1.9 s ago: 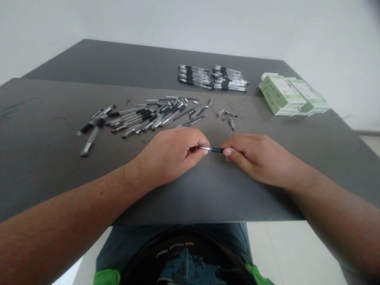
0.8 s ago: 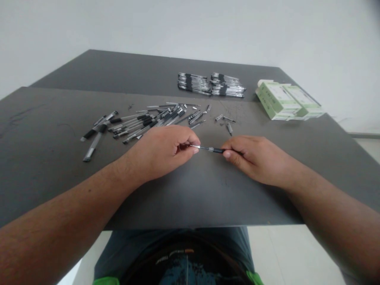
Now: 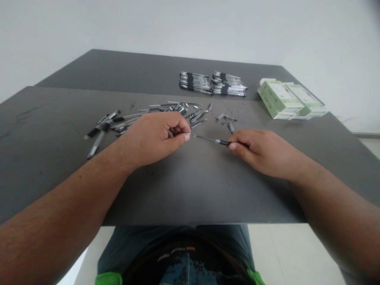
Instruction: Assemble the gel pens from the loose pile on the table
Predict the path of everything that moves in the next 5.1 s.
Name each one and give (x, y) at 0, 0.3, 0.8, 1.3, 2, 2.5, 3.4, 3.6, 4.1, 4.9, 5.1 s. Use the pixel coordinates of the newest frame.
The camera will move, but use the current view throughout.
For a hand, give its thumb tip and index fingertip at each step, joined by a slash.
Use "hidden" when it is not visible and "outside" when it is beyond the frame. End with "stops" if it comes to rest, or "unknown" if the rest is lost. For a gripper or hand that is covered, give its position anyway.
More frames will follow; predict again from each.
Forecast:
clear pen barrel with black grip: (237, 145) (238, 145) (235, 148) (234, 150) (270, 125) (266, 127) (265, 129) (265, 129) hidden hidden hidden
thin black ink refill: (211, 139) (210, 140) (209, 146) (208, 149) (204, 130) (207, 141) (214, 149) (221, 141) (234, 136) (239, 131) (239, 132)
small silver pen tip cone: (188, 135) (184, 134) (197, 153) (199, 158) (187, 138) (192, 147) (201, 156) (199, 153) (196, 152) (191, 150) (191, 150)
left hand: (185, 136)/(186, 136) (184, 134)/(183, 135) (194, 153)/(195, 155) (196, 157)/(198, 158) (183, 139)/(183, 139) (188, 146)/(188, 148) (197, 155)/(198, 158) (196, 153)/(199, 156) (194, 150)/(192, 152) (104, 129)/(94, 126) (98, 137)/(84, 133)
right hand: (230, 146)/(228, 150) (230, 146)/(228, 150) (226, 150)/(226, 154) (226, 152)/(225, 155) (259, 127)/(262, 132) (259, 127)/(258, 125) (220, 149)/(215, 152) (228, 143)/(223, 145) (233, 139)/(231, 140) (236, 134)/(234, 136) (236, 134)/(232, 135)

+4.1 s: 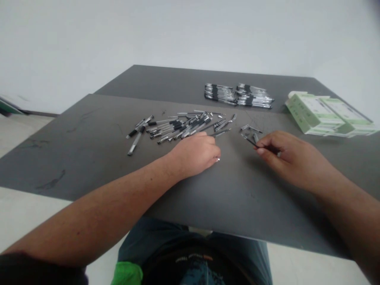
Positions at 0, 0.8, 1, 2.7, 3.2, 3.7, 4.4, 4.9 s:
clear pen barrel with black grip: (136, 141) (136, 141) (135, 139) (235, 161) (224, 154) (219, 150) (226, 147) (253, 145)
thin black ink refill: (259, 147) (266, 143) (265, 144) (292, 92) (291, 113) (303, 115) (250, 137) hidden
left hand: (217, 157)/(214, 159) (142, 130)/(134, 127) (135, 137)/(125, 132) (229, 163)/(236, 163) (224, 154)/(226, 156) (220, 151)/(223, 152) (222, 150)/(223, 153) (228, 147)/(231, 149)
right hand: (259, 150)/(256, 151) (263, 146)/(259, 147) (263, 146)/(258, 146) (279, 93)/(288, 99) (271, 115)/(274, 119) (287, 117)/(288, 119) (244, 146)/(238, 134) (251, 140)/(249, 141)

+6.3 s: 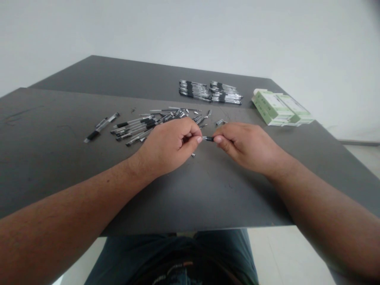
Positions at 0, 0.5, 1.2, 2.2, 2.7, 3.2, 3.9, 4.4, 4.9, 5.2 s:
small silver pen tip cone: (194, 155) (194, 155) (194, 155) (194, 155) hidden hidden (197, 143) (200, 147) stops
left hand: (197, 138)/(197, 140) (197, 139)/(197, 141) (198, 139)/(198, 142) (195, 139)/(200, 132) (192, 155)/(194, 155) (190, 154)/(191, 157) (193, 143)/(194, 144) (195, 147)/(196, 147) stops
right hand: (214, 140)/(213, 142) (212, 143)/(213, 142) (212, 142)/(212, 143) (214, 137)/(215, 141) (215, 133)/(216, 137) (216, 135)/(216, 138) (217, 145)/(214, 144) (215, 148)/(212, 147) (213, 147)/(211, 147) (212, 147)/(210, 147)

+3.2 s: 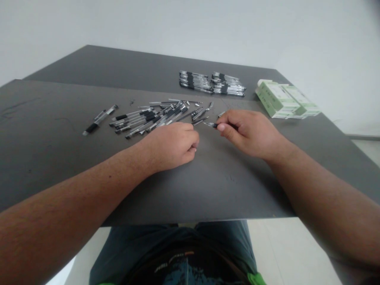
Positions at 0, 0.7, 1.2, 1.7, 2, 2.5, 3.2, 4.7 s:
clear pen barrel with black grip: (229, 127) (226, 136) stops
left hand: (191, 147)/(191, 150) (193, 136)/(195, 136) (195, 139)/(196, 140) (196, 138)/(197, 139) (197, 138)/(198, 139) (198, 140)/(203, 131) (197, 135)/(197, 137) (198, 138)/(198, 140)
right hand: (217, 127)/(217, 130) (219, 137)/(215, 137) (216, 140)/(213, 140) (214, 139)/(212, 139) (212, 139)/(210, 140) (212, 138)/(212, 140) (218, 137)/(214, 138) (216, 140)/(214, 138)

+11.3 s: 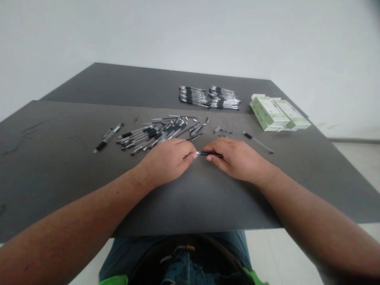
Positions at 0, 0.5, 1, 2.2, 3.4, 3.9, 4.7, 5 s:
clear pen barrel with black grip: (217, 155) (217, 157) (218, 157) (218, 158) (217, 157) (217, 158) (243, 129) (241, 130)
small silver pen tip cone: (197, 153) (197, 154) (198, 154) (198, 156) (198, 156) (199, 157) (228, 120) (226, 121)
right hand: (208, 157)/(204, 154) (208, 157)/(203, 156) (207, 158)/(204, 155) (207, 158)/(204, 158) (207, 159)/(203, 157) (207, 158)/(203, 159) (233, 131)/(230, 128) (233, 130)/(230, 129)

